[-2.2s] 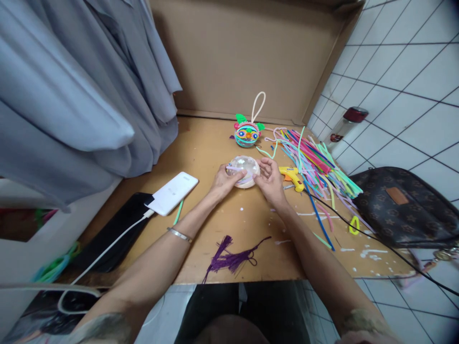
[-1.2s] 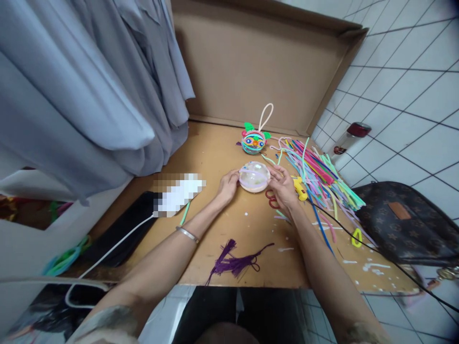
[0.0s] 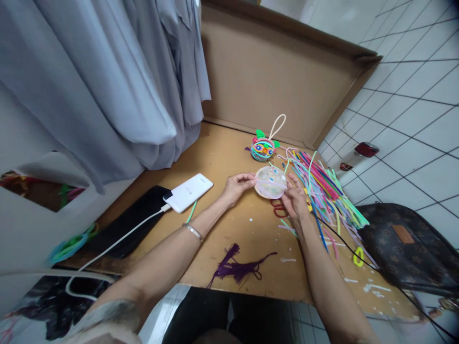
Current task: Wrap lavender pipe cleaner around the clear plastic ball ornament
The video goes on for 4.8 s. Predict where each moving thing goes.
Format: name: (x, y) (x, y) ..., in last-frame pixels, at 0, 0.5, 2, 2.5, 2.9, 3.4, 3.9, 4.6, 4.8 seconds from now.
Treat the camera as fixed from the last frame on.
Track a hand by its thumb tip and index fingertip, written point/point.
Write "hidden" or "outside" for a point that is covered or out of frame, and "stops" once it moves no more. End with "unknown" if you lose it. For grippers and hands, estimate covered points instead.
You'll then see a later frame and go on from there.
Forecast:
left hand: (259, 182)/(253, 181) (260, 183)/(255, 182) (258, 186)/(254, 176) (253, 182)/(252, 175) (249, 181)/(250, 174) (247, 178)/(249, 174) stops
right hand: (283, 190)/(290, 176) (285, 190)/(292, 174) (286, 190)/(292, 174) (283, 188)/(291, 172) (281, 189)/(289, 174) (280, 188)/(285, 187) stops

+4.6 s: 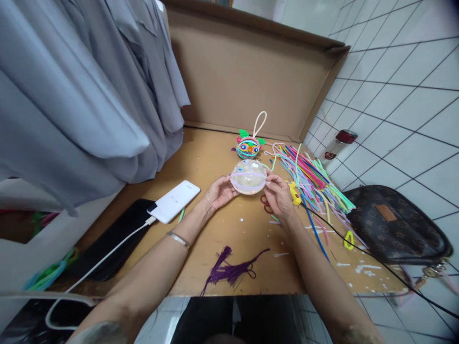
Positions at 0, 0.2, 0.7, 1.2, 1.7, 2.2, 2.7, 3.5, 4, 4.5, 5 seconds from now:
lavender pipe cleaner: (248, 173) (248, 173) (249, 174) (251, 178) (251, 182) (247, 177) (244, 172) stops
left hand: (232, 178)/(234, 176) (232, 178)/(234, 176) (232, 179)/(235, 175) (235, 179)/(240, 171) (235, 180)/(245, 169) (231, 174)/(249, 173) (229, 172)/(248, 174) (230, 175)/(251, 180) stops
right hand: (265, 182)/(270, 182) (268, 179)/(269, 181) (266, 180)/(271, 181) (266, 183)/(274, 170) (267, 189)/(271, 169) (262, 188)/(267, 171) (260, 183)/(267, 172) (258, 184)/(264, 171) (257, 184)/(262, 172) stops

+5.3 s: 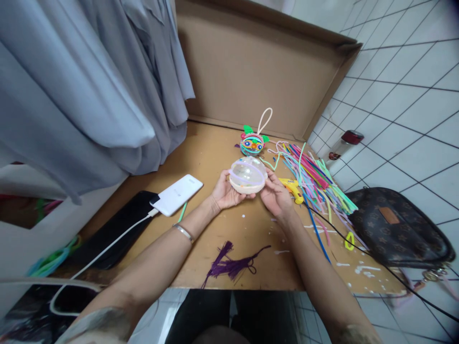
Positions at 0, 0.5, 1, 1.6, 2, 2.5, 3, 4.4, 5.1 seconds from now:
lavender pipe cleaner: (249, 166) (248, 165) (249, 166) (250, 165) (250, 165) (253, 178) stops
left hand: (233, 171)/(253, 177) (231, 171)/(251, 174) (232, 171)/(252, 175) (232, 169)/(253, 175) (233, 169)/(251, 173) (244, 174)/(235, 167) (248, 178)/(232, 159) (248, 177)/(242, 162) unknown
right hand: (264, 181)/(265, 172) (277, 170)/(277, 185) (265, 178)/(275, 179) (265, 178)/(271, 178) (268, 177)/(268, 183) (267, 179)/(266, 183) (264, 181)/(261, 181) (258, 183)/(254, 182) (258, 182)/(255, 183)

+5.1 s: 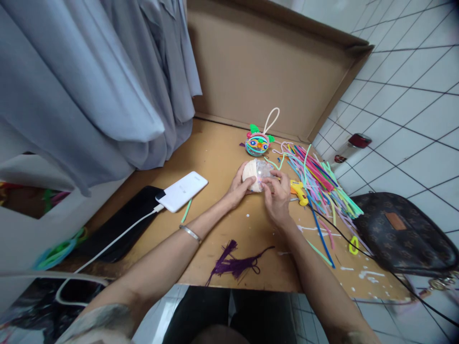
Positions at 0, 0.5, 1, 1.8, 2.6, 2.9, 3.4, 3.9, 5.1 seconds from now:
lavender pipe cleaner: (260, 179) (262, 179) (261, 178) (259, 168) (258, 167) (261, 171) (265, 175) (255, 167) (265, 180)
right hand: (264, 182)/(261, 182) (265, 183)/(261, 184) (264, 183)/(260, 184) (283, 173)/(284, 177) (272, 180)/(265, 179) (264, 183)/(260, 183) (264, 183)/(261, 187) (287, 175)/(283, 186) (254, 185)/(279, 161)

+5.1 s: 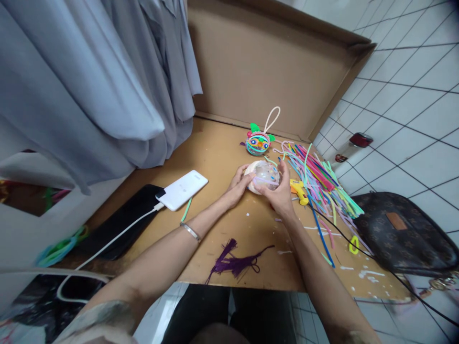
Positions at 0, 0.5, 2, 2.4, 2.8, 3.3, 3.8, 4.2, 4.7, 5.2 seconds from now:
left hand: (253, 174)/(251, 166) (254, 174)/(252, 167) (255, 176)/(255, 171) (253, 174)/(253, 168) (247, 173)/(243, 170) (242, 172)/(240, 177) (244, 176)/(245, 178) (247, 176)/(244, 175) (245, 176)/(240, 175) (246, 176)/(240, 175)
right hand: (254, 184)/(279, 161) (256, 183)/(274, 163) (257, 182)/(272, 171) (256, 183)/(268, 170) (253, 187)/(266, 169) (268, 181)/(273, 171) (267, 183)/(268, 173) (269, 186)/(268, 173) (267, 184)/(272, 182) (270, 180)/(271, 181)

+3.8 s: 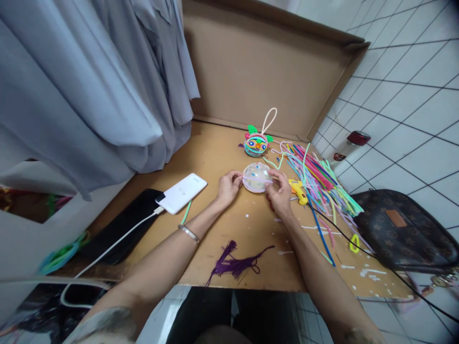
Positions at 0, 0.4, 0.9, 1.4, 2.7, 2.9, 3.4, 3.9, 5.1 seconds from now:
right hand: (266, 184)/(267, 174) (268, 187)/(266, 174) (266, 185)/(270, 183) (268, 181)/(270, 181) (270, 181)/(271, 182) (271, 180)/(273, 183) (271, 180)/(275, 182) (270, 180)/(274, 182) (273, 186)/(276, 186)

